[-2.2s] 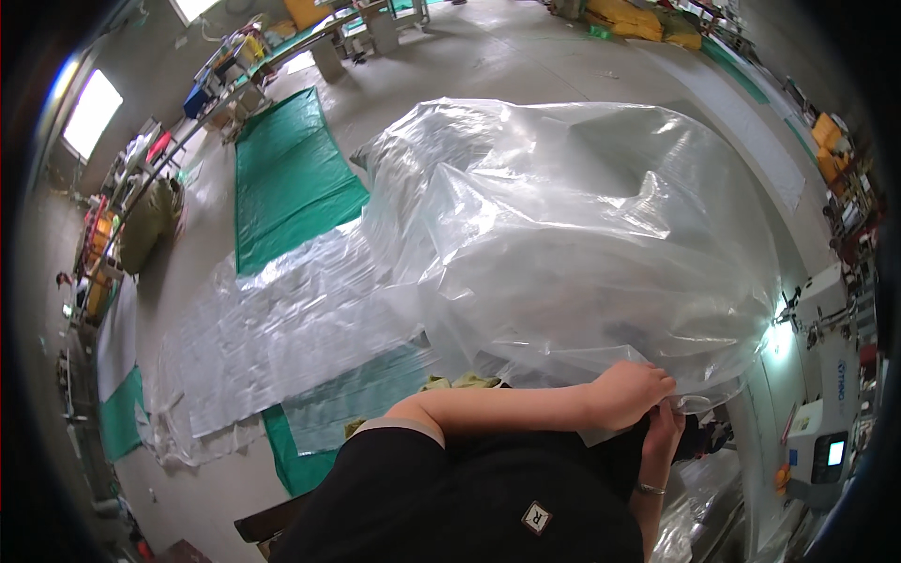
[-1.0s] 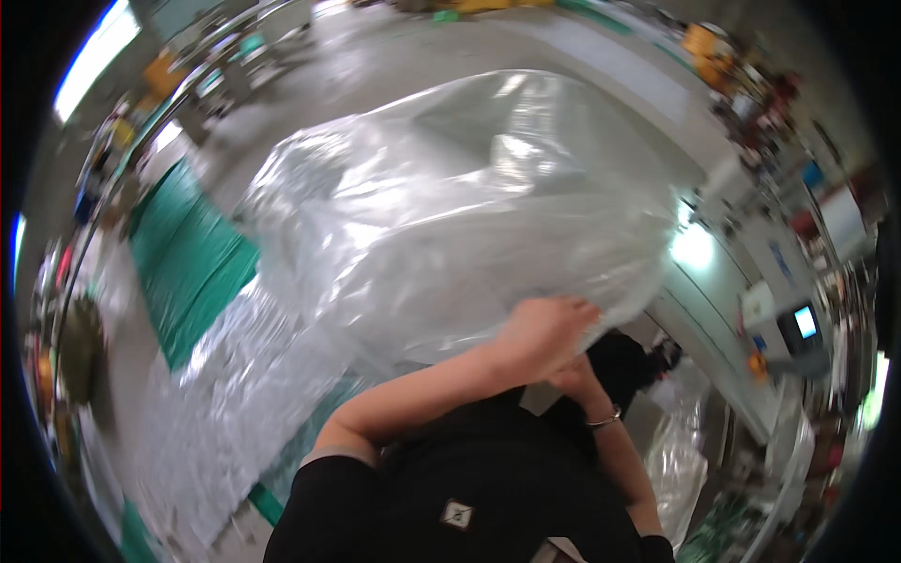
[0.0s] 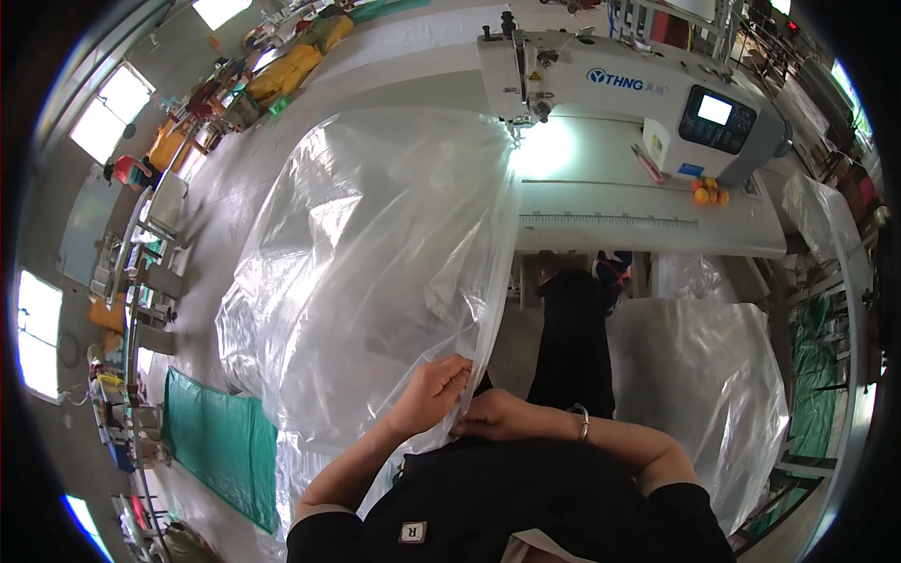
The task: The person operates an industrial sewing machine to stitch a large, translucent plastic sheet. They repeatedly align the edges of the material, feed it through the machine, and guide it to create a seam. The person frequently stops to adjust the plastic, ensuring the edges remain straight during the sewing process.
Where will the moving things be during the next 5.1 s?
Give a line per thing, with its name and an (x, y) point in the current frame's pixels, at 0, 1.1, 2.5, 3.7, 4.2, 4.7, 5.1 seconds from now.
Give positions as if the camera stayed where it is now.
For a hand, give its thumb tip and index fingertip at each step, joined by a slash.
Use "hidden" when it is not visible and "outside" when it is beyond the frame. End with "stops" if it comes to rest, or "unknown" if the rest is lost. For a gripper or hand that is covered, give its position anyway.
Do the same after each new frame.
large translucent plastic sheet: (380, 274) (379, 251) (385, 242) (370, 247) (381, 212) (386, 195) (372, 219)
left hand: (472, 377)/(471, 378) (501, 389)/(495, 387) (526, 251)/(522, 250) (499, 176)/(510, 162) (476, 175)/(496, 163) (478, 172)/(495, 161) (493, 178)/(508, 164)
right hand: (458, 435)/(460, 429) (527, 208)/(535, 204) (526, 201)/(527, 200) (519, 178)/(522, 176) (509, 182)/(511, 184) (512, 179)/(513, 175) (517, 181)/(520, 169)

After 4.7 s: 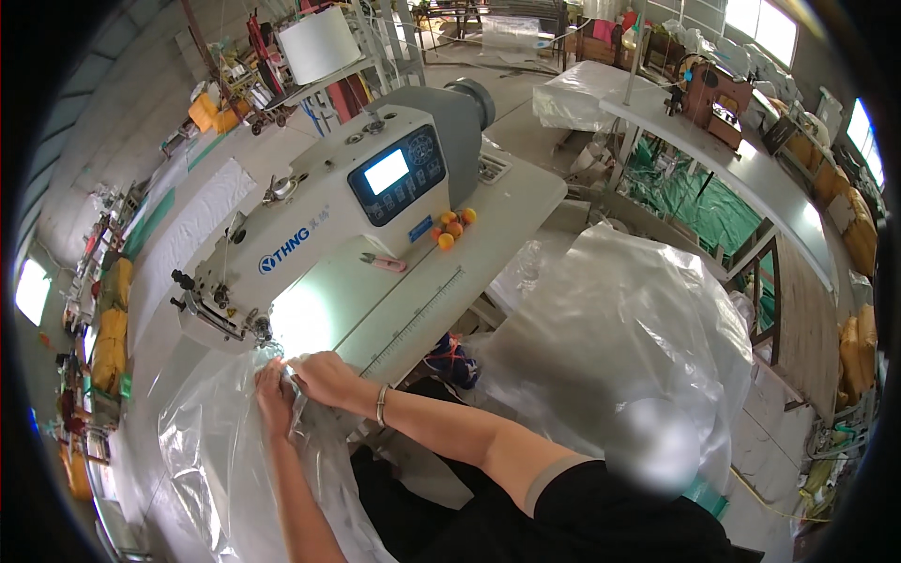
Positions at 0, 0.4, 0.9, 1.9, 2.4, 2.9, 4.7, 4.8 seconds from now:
large translucent plastic sheet: (239, 464) (248, 488) (252, 494) (261, 502) (288, 478) (309, 465) (233, 483) (232, 486)
left hand: (280, 385)/(282, 365) (293, 381)/(291, 361) (291, 379)/(290, 362) (296, 374)/(297, 363) (241, 503)/(211, 503) (349, 528)/(346, 520) (424, 544)/(413, 541) (430, 548)/(420, 545)
right hand: (301, 376)/(300, 370) (305, 375)/(300, 362) (303, 374)/(298, 360) (311, 365)/(307, 349) (367, 445)/(361, 444) (354, 469)/(347, 475) (406, 506)/(392, 482) (403, 509)/(387, 481)

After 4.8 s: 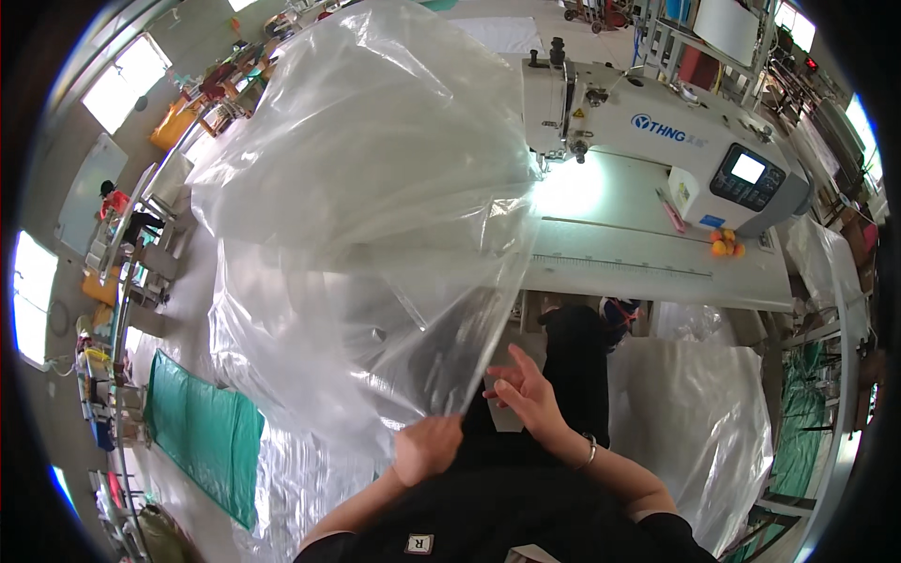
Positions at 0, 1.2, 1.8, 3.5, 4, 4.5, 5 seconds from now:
large translucent plastic sheet: (369, 225) (384, 212) (375, 210) (392, 174) (385, 180) (394, 189) (389, 194)
left hand: (465, 433)/(463, 423) (511, 371)/(507, 369) (523, 373)/(526, 368) (523, 242)/(535, 228) (526, 203)/(531, 191) (423, 130)/(435, 113) (368, 205)/(363, 182)
right hand: (494, 385)/(502, 352) (497, 402)/(504, 397) (541, 232)/(550, 228) (540, 243)/(545, 246) (545, 213)/(544, 211) (547, 207)/(548, 205) (539, 212)/(541, 216)

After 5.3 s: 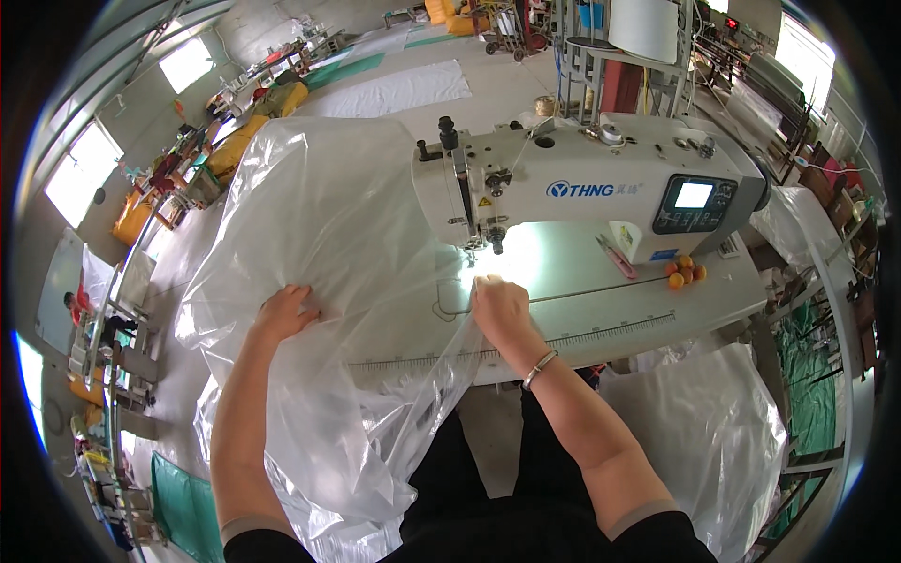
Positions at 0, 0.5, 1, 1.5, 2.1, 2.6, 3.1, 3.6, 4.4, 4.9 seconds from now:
large translucent plastic sheet: (331, 310) (319, 343) (305, 404) (304, 386) (318, 393) (320, 385) (326, 386) (324, 395) (305, 422) (307, 419)
left hand: (315, 314)/(307, 289) (370, 447)/(367, 420) (474, 547)/(484, 530) (388, 463)/(391, 446) (208, 452)/(201, 437) outside/(394, 556) (403, 554)/(398, 549) (405, 561)/(403, 559) (273, 474)/(268, 449) (312, 434)/(295, 394)
right hand: (479, 290)/(482, 294) (493, 273)/(494, 270) (463, 410)/(475, 416) (412, 444)/(417, 449) (475, 490)/(482, 502) (496, 489)/(496, 494) (514, 479)/(513, 482) (489, 484)/(491, 478) (459, 462)/(453, 443) (447, 443)/(447, 414)

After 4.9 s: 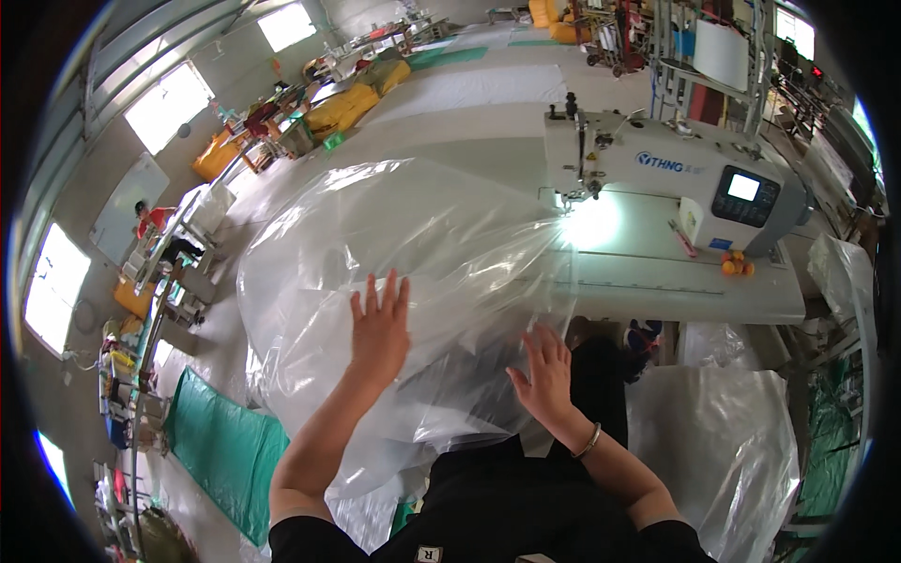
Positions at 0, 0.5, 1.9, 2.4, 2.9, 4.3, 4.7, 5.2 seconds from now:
large translucent plastic sheet: (401, 310) (406, 332) (364, 336) (360, 329) (375, 312) (393, 310) (385, 318) (396, 339)
left hand: (399, 327)/(401, 282) (216, 439)/(213, 435) (399, 271)/(398, 272) (590, 358)/(586, 355) (526, 381)/(522, 380) (531, 378)/(527, 375) (528, 380)/(525, 376) (544, 372)/(541, 369)
right hand: (517, 367)/(528, 333) (535, 386)/(528, 384) (558, 341)/(566, 309) (470, 364)/(458, 332) (519, 437)/(507, 416) (545, 431)/(546, 421) (544, 435)/(548, 424) (560, 429)/(561, 419)

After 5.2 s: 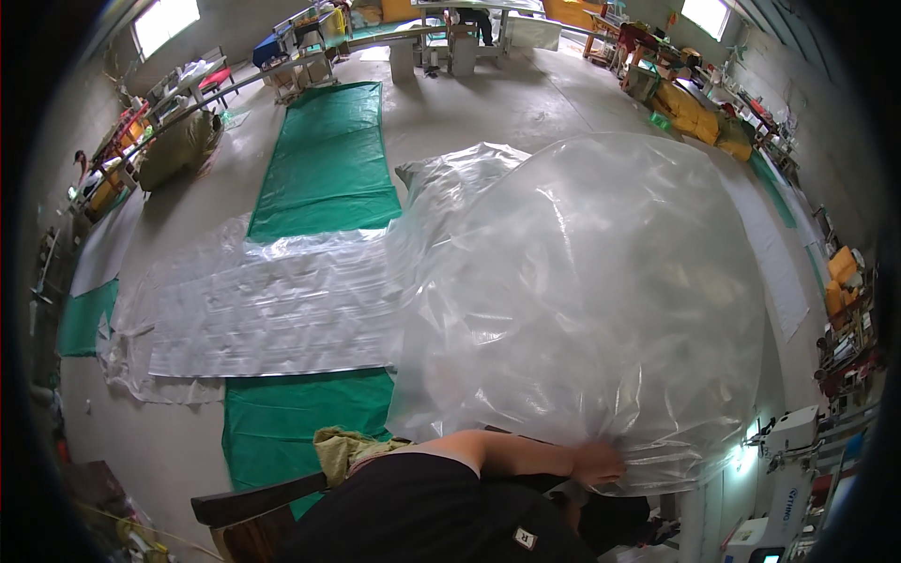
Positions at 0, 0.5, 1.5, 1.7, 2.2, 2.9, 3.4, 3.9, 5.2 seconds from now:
large translucent plastic sheet: (577, 317) (587, 308) (609, 310) (613, 309) (638, 324) (674, 384) (677, 380) (665, 369) (668, 360)
left hand: (614, 480)/(614, 475) (610, 480)/(613, 473) (603, 475)/(604, 470) (606, 477)/(607, 473) (604, 501)/(612, 494) (604, 503)/(605, 501) (612, 523)/(606, 512) (576, 508)/(577, 499) (725, 444)/(729, 444)
right hand: (545, 500)/(552, 495) (543, 500)/(549, 495) (591, 486)/(597, 473) (586, 471)/(585, 460) (553, 498)/(551, 490) (566, 506)/(565, 502) (650, 479)/(648, 466) (650, 480)/(651, 474) (720, 464)/(715, 470)

